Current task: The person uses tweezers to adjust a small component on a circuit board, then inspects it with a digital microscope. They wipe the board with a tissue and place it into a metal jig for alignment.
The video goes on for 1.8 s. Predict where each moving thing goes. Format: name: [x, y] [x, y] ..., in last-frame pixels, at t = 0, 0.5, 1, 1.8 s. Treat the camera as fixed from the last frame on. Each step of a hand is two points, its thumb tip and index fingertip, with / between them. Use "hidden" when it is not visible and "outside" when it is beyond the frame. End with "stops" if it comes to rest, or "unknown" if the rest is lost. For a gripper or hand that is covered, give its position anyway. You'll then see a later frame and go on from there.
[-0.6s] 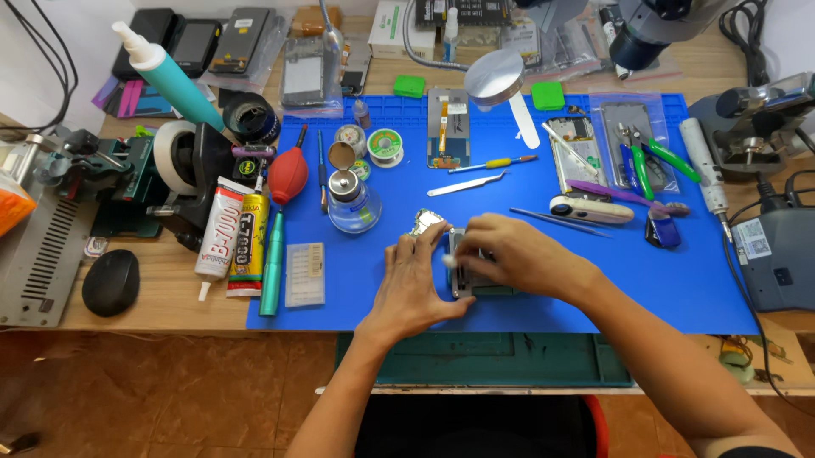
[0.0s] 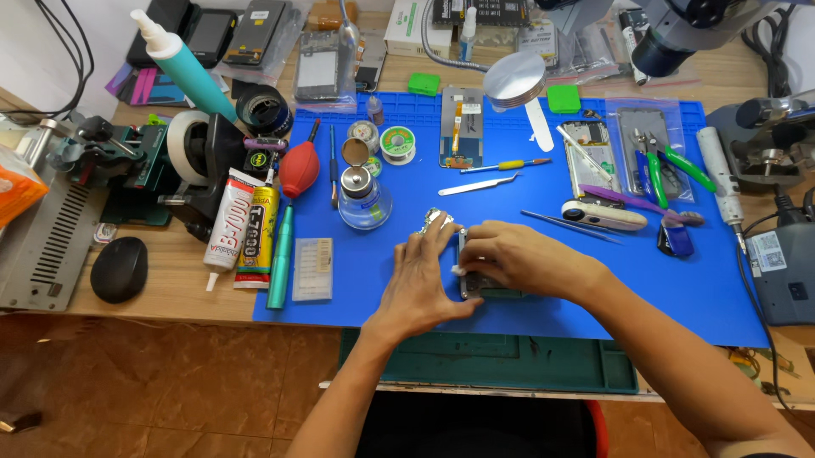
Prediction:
small white tissue wad: [458, 270] [463, 226] [457, 254] [468, 279]
right hand: [468, 269]/[469, 266] [478, 227]/[482, 224] [465, 255]/[474, 257] [474, 282]/[487, 283]

